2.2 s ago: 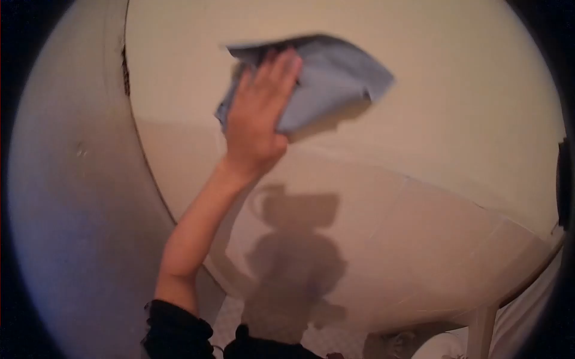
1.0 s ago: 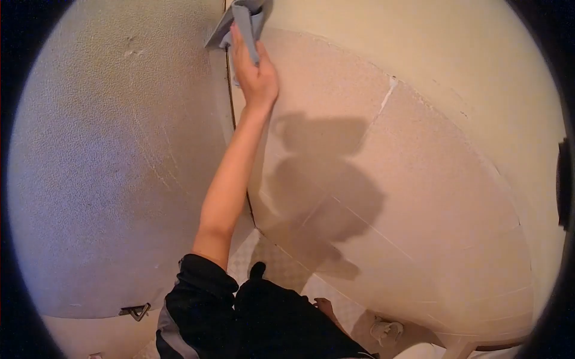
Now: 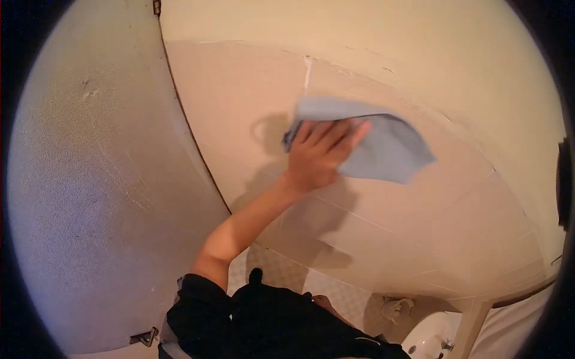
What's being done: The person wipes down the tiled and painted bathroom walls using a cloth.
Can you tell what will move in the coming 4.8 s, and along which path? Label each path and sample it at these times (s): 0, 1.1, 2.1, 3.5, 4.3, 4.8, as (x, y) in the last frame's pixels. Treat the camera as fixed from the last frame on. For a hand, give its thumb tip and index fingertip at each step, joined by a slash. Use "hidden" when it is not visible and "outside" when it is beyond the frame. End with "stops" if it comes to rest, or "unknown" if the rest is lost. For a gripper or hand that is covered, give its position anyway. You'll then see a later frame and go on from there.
blue-gray cleaning cloth: (359, 136) (318, 105) (374, 198) (306, 141) (264, 90) (234, 123)
left hand: (347, 162)/(356, 119) (312, 137)/(321, 98) (358, 203)/(385, 196) (303, 164)/(305, 129) (274, 125)/(263, 83) (249, 142)/(236, 114)
right hand: (310, 302)/(310, 300) (288, 295)/(289, 293) (301, 300)/(300, 302) (284, 307)/(285, 307) stops

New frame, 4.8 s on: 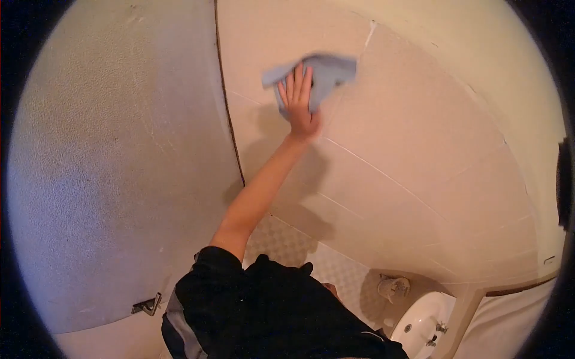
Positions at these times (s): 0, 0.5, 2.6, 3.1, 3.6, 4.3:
blue-gray cleaning cloth: (307, 79) (329, 106) (272, 68) (246, 96) (236, 106) (243, 108)
left hand: (322, 103)/(313, 68) (331, 129)/(330, 94) (292, 94)/(283, 74) (270, 114)/(251, 93) (258, 115)/(235, 106) (266, 113)/(245, 110)
right hand: (318, 284)/(316, 285) (318, 284)/(315, 285) (308, 280)/(308, 283) (307, 284)/(307, 287) (306, 284)/(306, 285) (316, 281)/(313, 282)

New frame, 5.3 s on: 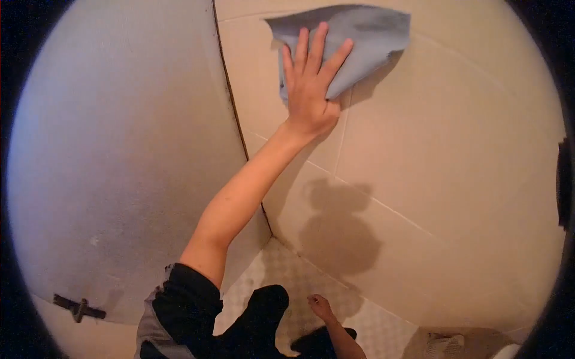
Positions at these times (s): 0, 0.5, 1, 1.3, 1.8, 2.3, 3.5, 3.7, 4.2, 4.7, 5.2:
blue-gray cleaning cloth: (336, 47) (391, 23) (251, 31) (379, 71) (255, 15) (236, 48) (385, 65) (460, 135) (451, 103) (399, 201) (392, 259)
left hand: (332, 87)/(349, 42) (385, 57)/outside (287, 43)/(266, 11) (359, 100)/(390, 60) (282, 33)/(260, 4) (256, 56)/(233, 34) (395, 109)/(408, 58) (432, 163)/(479, 144) (441, 135)/(479, 100) (388, 216)/(428, 203) (359, 252)/(479, 284)
right hand: (311, 298)/(311, 298) (305, 320)/(303, 315) (296, 312)/(298, 309) (292, 311)/(295, 308) (295, 305)/(298, 302) (295, 303)/(297, 301) (299, 299)/(301, 295) (300, 297)/(302, 294) (304, 296)/(307, 294) (292, 292)/(293, 290) (250, 282)/(253, 280)

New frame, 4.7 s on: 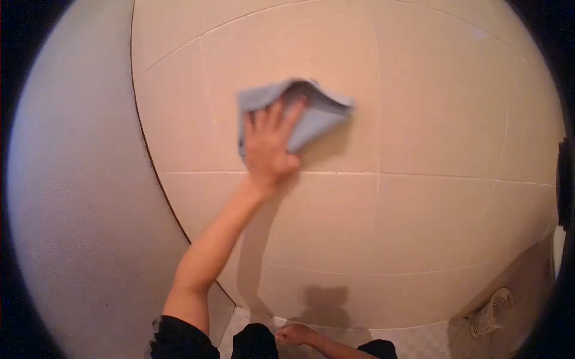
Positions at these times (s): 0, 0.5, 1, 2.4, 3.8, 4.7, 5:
blue-gray cleaning cloth: (289, 113) (241, 33) (282, 147) (332, 255) (353, 167) (298, 190) (216, 173)
left hand: (295, 140)/(305, 95) (237, 59)/outside (279, 173)/(297, 137) (320, 264)/(347, 251) (344, 194)/(369, 163) (288, 211)/(304, 185) (235, 187)/(221, 163)
right hand: (278, 337)/(279, 336) (226, 342)/(229, 340) (240, 325)/(243, 324) (255, 322)/(260, 321) (263, 327)/(267, 325) (263, 327)/(267, 326) (267, 330)/(271, 328)

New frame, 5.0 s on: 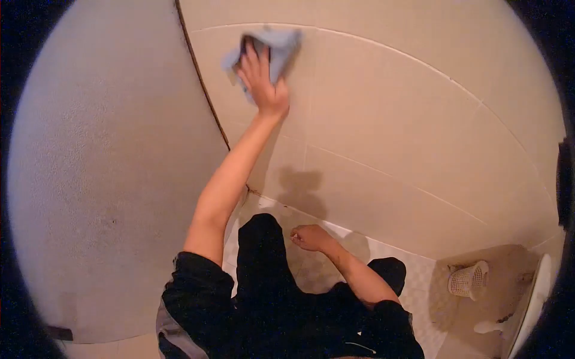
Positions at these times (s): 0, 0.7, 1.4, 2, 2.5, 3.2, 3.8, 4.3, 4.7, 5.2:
blue-gray cleaning cloth: (262, 57) (252, 103) (234, 68) (230, 96) (227, 111) (231, 94) (279, 153) (305, 167) (306, 146) (279, 159)
left hand: (286, 77)/(272, 46) (271, 112)/(252, 96) (255, 79)/(238, 60) (252, 106)/(231, 97) (251, 117)/(226, 112) (253, 107)/(233, 91) (293, 166)/(291, 150) (306, 179)/(311, 164) (312, 167)/(313, 148) (302, 169)/(286, 154)
right hand: (292, 240)/(294, 237) (296, 242)/(298, 239) (294, 243)/(295, 240) (294, 243)/(293, 240) (289, 247)/(289, 243) (302, 255)/(297, 246) (308, 268)/(304, 260) (316, 278)/(310, 267) (318, 285)/(314, 274) (312, 290)/(307, 278)

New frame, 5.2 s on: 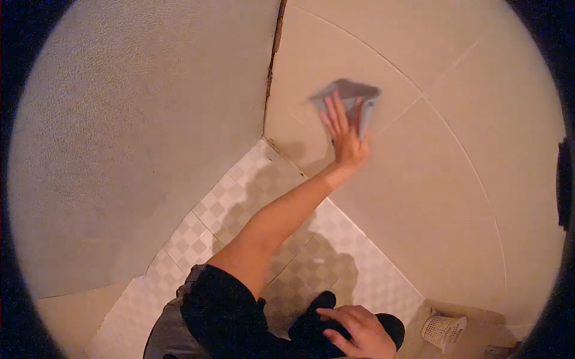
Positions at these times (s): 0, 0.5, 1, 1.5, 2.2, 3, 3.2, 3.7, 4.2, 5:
blue-gray cleaning cloth: (347, 104) (315, 103) (296, 68) (334, 27) (343, 142) (307, 123) (316, 150) (284, 131) (272, 134) (366, 135)
left hand: (369, 135)/(365, 101) (338, 131)/(325, 103) (318, 88)/(300, 68) (361, 49)/(343, 16) (356, 162)/(347, 137) (321, 141)/(306, 137) (335, 163)/(317, 153) (300, 140)/(287, 140) (286, 130)/(284, 131) (358, 161)/(374, 139)
right hand: (331, 331)/(327, 310) (330, 327)/(325, 306) (334, 320)/(330, 301) (326, 327)/(323, 304) (336, 334)/(333, 313) (341, 328)/(337, 309) (335, 327)/(330, 307) (327, 324)/(323, 304) (320, 315)/(317, 296) (326, 323)/(325, 303)

